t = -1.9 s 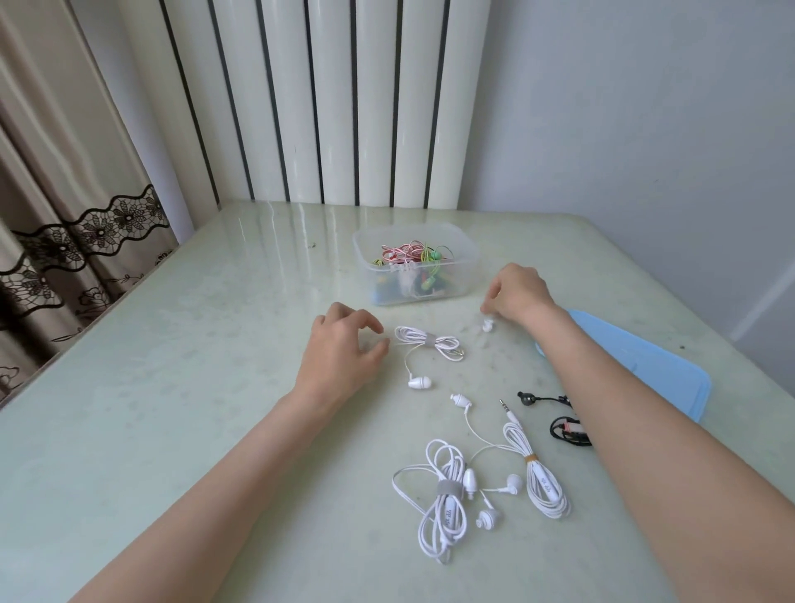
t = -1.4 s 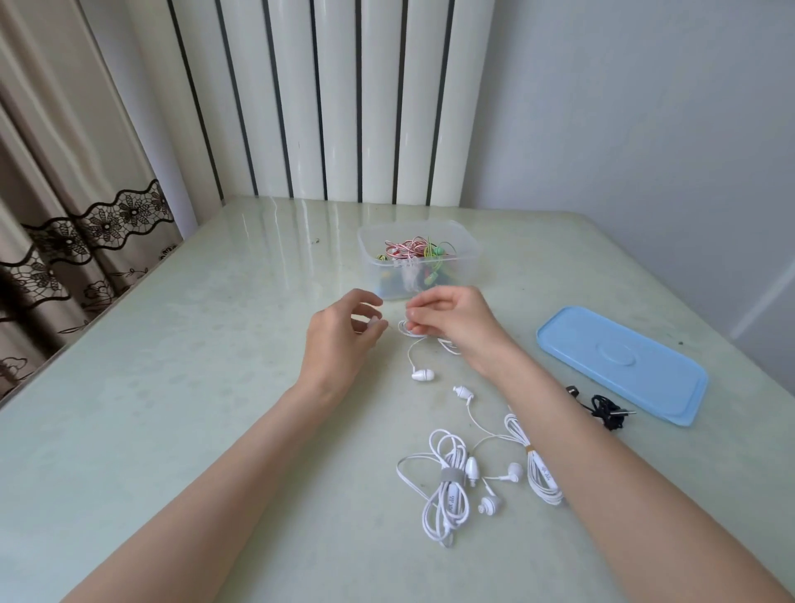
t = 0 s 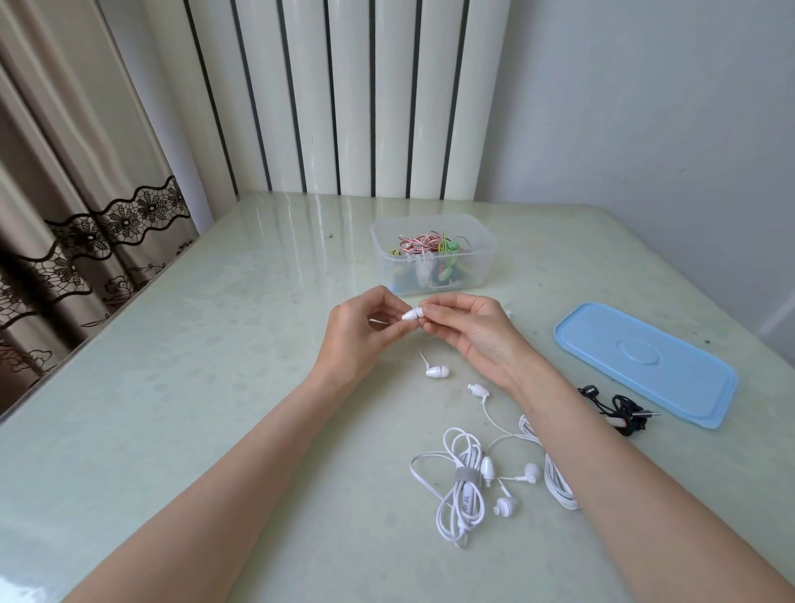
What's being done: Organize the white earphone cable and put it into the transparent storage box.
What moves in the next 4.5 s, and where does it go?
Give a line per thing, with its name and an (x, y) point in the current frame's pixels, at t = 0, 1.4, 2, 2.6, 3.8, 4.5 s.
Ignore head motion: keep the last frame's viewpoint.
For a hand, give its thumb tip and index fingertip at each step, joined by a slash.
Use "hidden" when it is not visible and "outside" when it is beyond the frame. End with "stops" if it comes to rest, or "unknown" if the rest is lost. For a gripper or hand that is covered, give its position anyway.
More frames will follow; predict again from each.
small white earphone bundle: (427, 341) (461, 152) hidden hidden hidden hidden
white earphones with orange band: (549, 463) (549, 463) (549, 463) (480, 400) (424, 365) (424, 368)
left hand: (420, 320)/(410, 317) (381, 323)/(395, 312) (400, 314)/(411, 320) (439, 316)/(442, 311) (438, 319)/(421, 317) (438, 321)/(432, 316)
right hand: (423, 311)/(421, 305) (471, 152)/(465, 139) (474, 299)/(473, 305) (544, 298)/(519, 303) (438, 309)/(430, 303) (444, 312)/(435, 305)

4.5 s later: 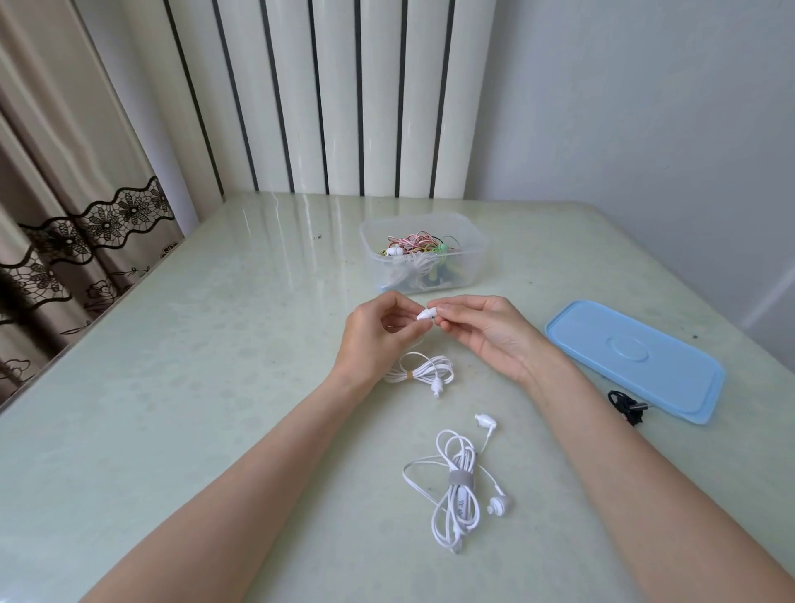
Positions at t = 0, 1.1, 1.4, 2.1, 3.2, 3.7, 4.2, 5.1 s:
white earphones with orange band: (417, 369) (421, 374) (432, 382) (433, 366) (433, 370) (433, 371) (432, 372) (413, 247)
left hand: (431, 322)/(425, 317) (390, 302)/(421, 303) (424, 374)/(452, 384) (441, 342)/(428, 330) (438, 341)/(429, 339) (438, 345)/(433, 342) (436, 346)/(430, 346) (337, 304)/(362, 302)
right hand: (436, 312)/(428, 305) (509, 308)/(495, 305) (495, 299)/(488, 298) (445, 333)/(440, 329) (444, 339)/(437, 334) (444, 340)/(436, 338) (444, 343)/(437, 336) (436, 250)/(434, 246)

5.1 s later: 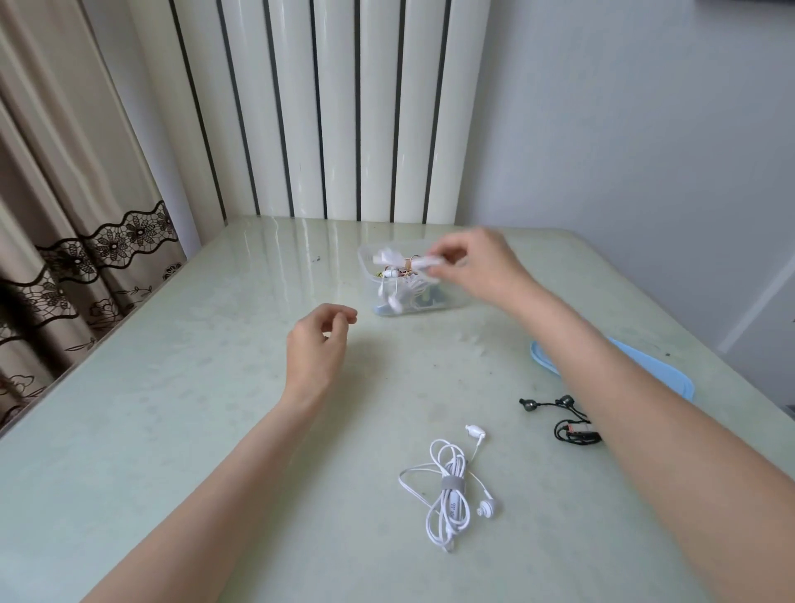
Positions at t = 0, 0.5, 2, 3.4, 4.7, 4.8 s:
white earphones with orange band: (405, 265) (423, 272) stops
white earphones with grey strap: (451, 485) (451, 485) (432, 440) (432, 438) (449, 430) (449, 435)
left hand: (335, 317)/(358, 316) (341, 317)/(361, 316) (412, 323)/(423, 316) (419, 331)/(419, 325) (450, 438)/(479, 431) (449, 431)/(475, 425)
right hand: (426, 268)/(424, 265) (440, 234)/(423, 232) (431, 325)/(430, 320) (452, 312)/(445, 307) (466, 373)/(466, 371) (463, 383)/(464, 381)

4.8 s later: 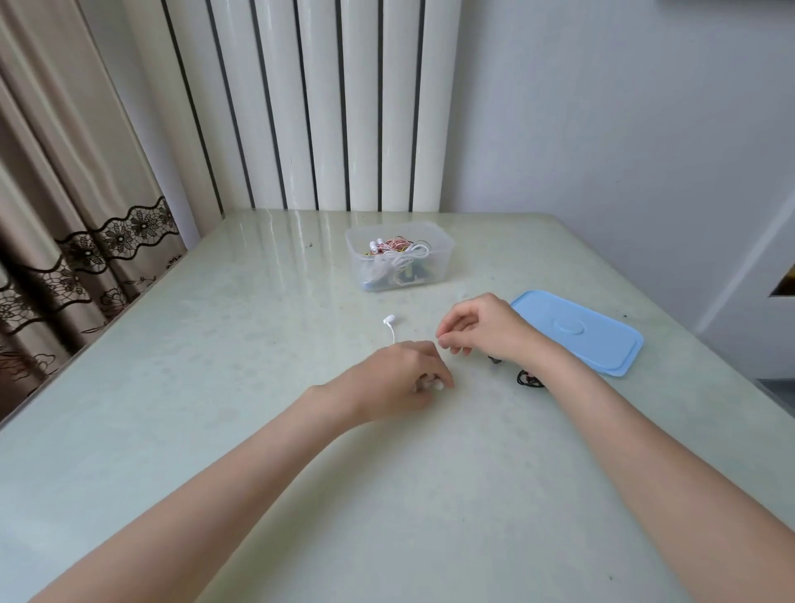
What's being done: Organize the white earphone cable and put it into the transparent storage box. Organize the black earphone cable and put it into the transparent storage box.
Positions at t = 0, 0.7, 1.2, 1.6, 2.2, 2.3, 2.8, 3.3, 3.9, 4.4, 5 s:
white earphones with grey strap: (426, 383) (398, 374) (393, 376) (394, 375) (395, 376) (393, 377) (403, 215) (393, 106) (386, 235) stops
black earphones: (530, 378) (530, 378) (530, 378) (530, 378) (530, 378) (530, 378) (530, 378) (530, 378) (530, 378) (530, 381) (425, 359)
left hand: (427, 382)/(451, 378) (423, 319)/(418, 320) (411, 320)/(412, 316) (413, 324)/(408, 319) (397, 316)/(393, 315) (383, 308)/(383, 311) (351, 305)/(368, 306) (346, 306)/(363, 308) (326, 286)/(343, 286) (494, 366)/(500, 358) (407, 316)/(413, 307)
right hand: (440, 343)/(440, 339) (422, 303)/(420, 297) (416, 310)/(412, 306) (417, 313)/(414, 308) (404, 324)/(416, 332) (380, 352)/(406, 339) (407, 194)/(413, 184) (413, 92)/(424, 79) (434, 207)/(433, 209) (513, 371)/(515, 363) (450, 310)/(446, 309)

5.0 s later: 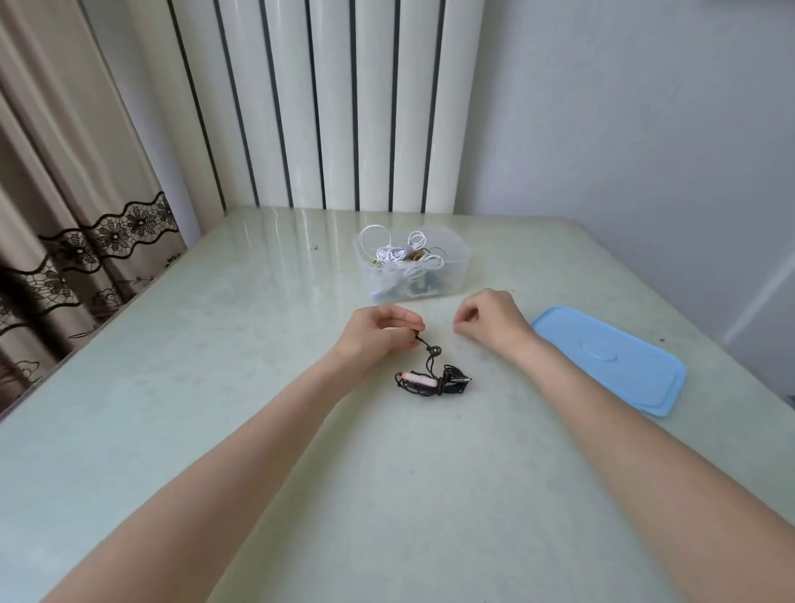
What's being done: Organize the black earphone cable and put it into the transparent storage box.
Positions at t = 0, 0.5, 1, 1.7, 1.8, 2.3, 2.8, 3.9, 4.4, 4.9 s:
black earphones: (432, 380) (415, 355) stops
left hand: (414, 336)/(421, 326) (416, 309)/(411, 298) (416, 311)/(416, 299) (409, 311)/(406, 299) (410, 311)/(408, 297) (412, 313)/(408, 300) (413, 316)/(410, 307) (414, 316)/(410, 303) (409, 315)/(408, 303) (407, 315)/(410, 308)
right hand: (460, 329)/(455, 326) (424, 302)/(419, 298) (424, 305)/(419, 297) (419, 309)/(413, 302) (420, 307)/(414, 299) (421, 309)/(416, 302) (419, 311)/(413, 300) (417, 314)/(410, 305) (414, 320)/(410, 306) (440, 306)/(434, 300)

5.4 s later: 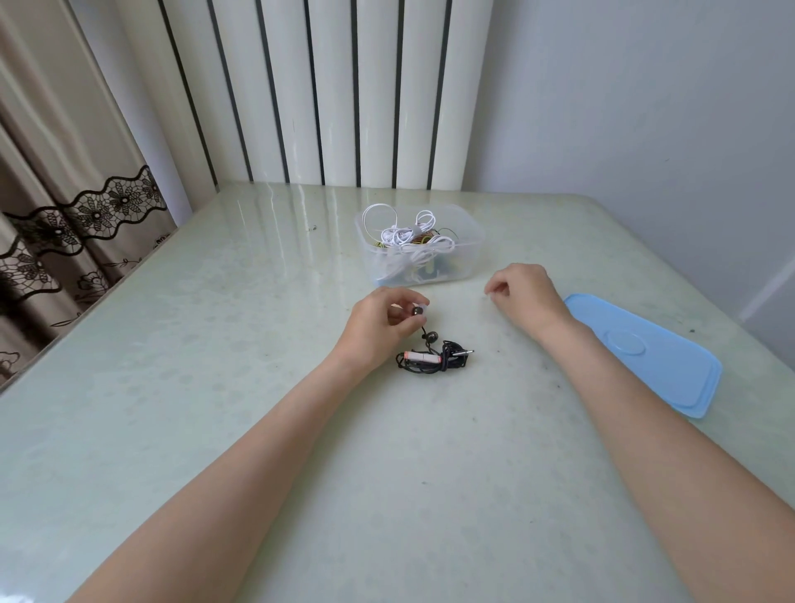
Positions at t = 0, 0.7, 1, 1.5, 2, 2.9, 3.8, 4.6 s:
translucent silicone ear tip: (487, 295) (444, 313) (455, 311) (451, 307) (454, 302) (447, 304) (443, 307) (443, 310)
left hand: (421, 315)/(426, 306) (425, 310)/(425, 315) (437, 337)/(444, 331) (430, 305)/(434, 302) (448, 337)/(447, 332) (439, 318)/(426, 308) (447, 314)/(436, 297) (431, 316)/(438, 306)
right hand: (501, 290)/(486, 288) (446, 310)/(442, 309) (456, 312)/(458, 302) (451, 306)/(454, 297) (456, 302)/(459, 290) (451, 305)/(448, 296) (446, 307)/(441, 299) (446, 311)/(442, 304)

